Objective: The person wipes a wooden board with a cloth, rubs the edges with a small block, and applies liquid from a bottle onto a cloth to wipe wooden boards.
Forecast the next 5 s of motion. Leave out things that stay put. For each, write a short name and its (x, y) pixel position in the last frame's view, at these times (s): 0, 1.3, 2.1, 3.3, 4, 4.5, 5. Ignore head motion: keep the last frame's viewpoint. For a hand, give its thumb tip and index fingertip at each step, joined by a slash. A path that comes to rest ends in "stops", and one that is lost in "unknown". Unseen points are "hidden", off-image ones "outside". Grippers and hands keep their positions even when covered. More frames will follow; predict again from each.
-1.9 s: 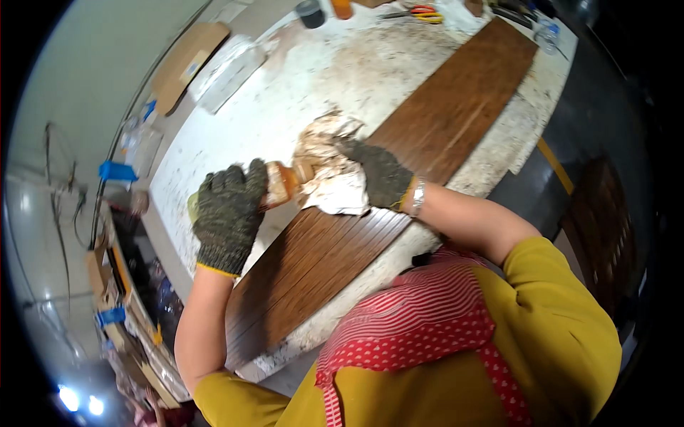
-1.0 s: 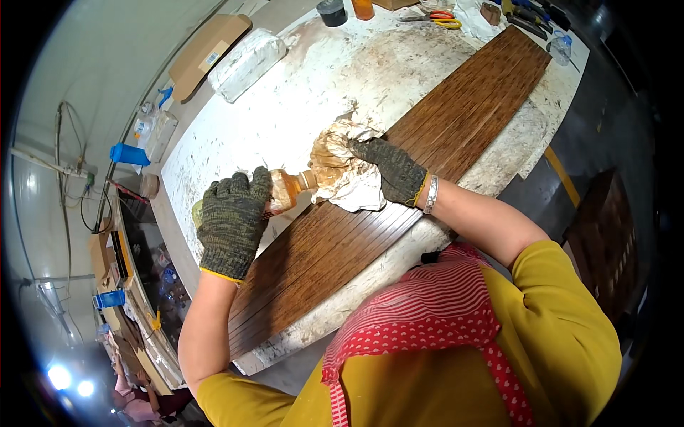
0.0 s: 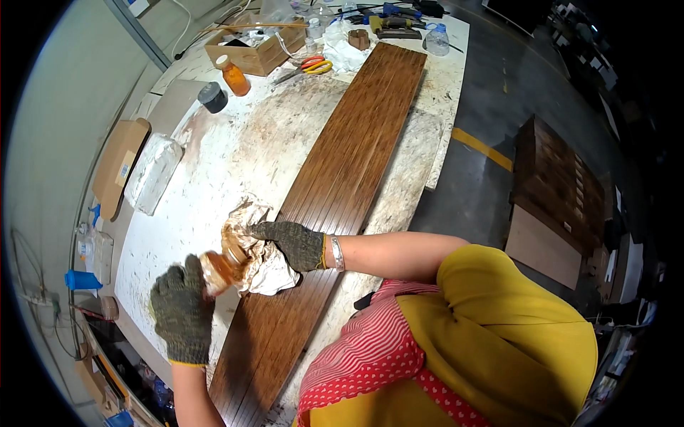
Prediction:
plastic bottle with orange cap: (207, 275) (172, 184) (180, 234) stops
stained white cloth: (256, 251) (344, 148) (453, 47) (381, 52) (377, 48) (365, 94) (393, 50)
bunch of long brown wooden strips: (318, 213) (318, 213) (334, 189) (347, 160) (347, 159) (339, 165) (348, 153)
left hand: (203, 293)/(187, 257) (188, 174)/(167, 178) (286, 253)/(252, 245) (277, 259)/(251, 254) (278, 254)/(254, 250) (275, 256)/(252, 252) (271, 267)/(248, 261)
right hand: (250, 230)/(237, 241) (358, 113)/(329, 127) (462, 39)/(451, 29) (368, 67)/(365, 66) (365, 55)/(362, 56) (381, 92)/(375, 89) (377, 67)/(381, 66)

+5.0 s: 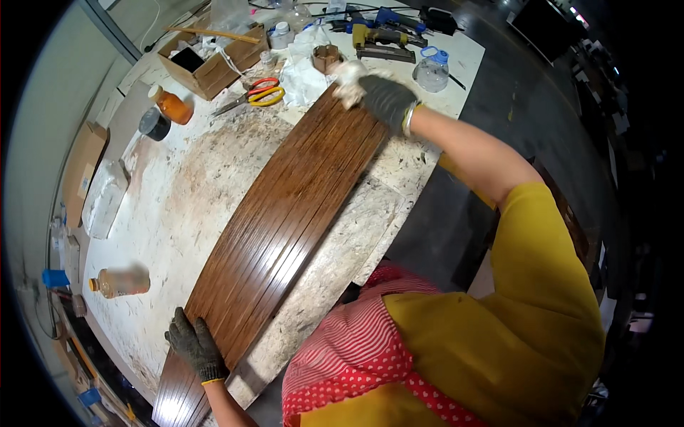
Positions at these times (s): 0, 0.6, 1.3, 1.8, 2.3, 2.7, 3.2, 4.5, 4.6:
stained white cloth: (359, 83) (338, 90) (357, 84) (367, 93) (294, 177) (296, 164) (308, 138) (306, 148) (285, 187)
bunch of long brown wooden strips: (271, 230) (270, 231) (273, 217) (275, 218) (261, 257) (251, 273) (250, 277) (248, 278) (246, 282)
left hand: (195, 332)/(177, 322) (195, 329)/(178, 321) (192, 329)/(176, 320) (195, 329)/(177, 320) (198, 326)/(179, 317) (198, 327)/(180, 319) (196, 320)/(179, 313) (250, 352)/(213, 329) (248, 351)/(211, 327)
right hand: (334, 107)/(341, 102) (337, 97)/(337, 89) (350, 78)/(352, 76) (358, 86)/(361, 80) (298, 190)/(296, 187) (307, 191)/(302, 185) (301, 162)/(304, 149) (307, 189)/(305, 172) (294, 202)/(293, 186)

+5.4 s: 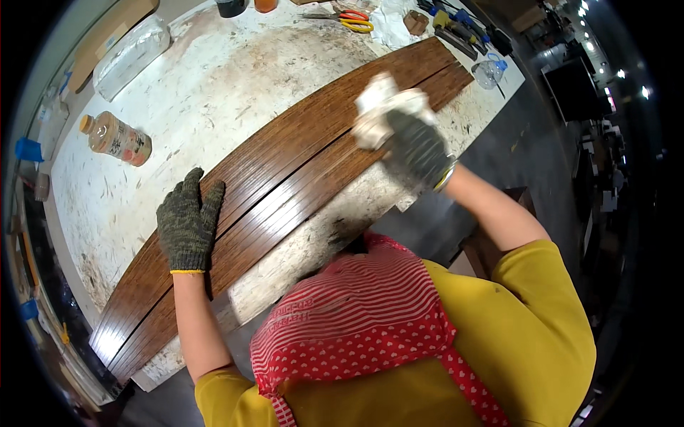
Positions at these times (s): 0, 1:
right hand: (394, 139)/(393, 125) (361, 155)/(363, 140)

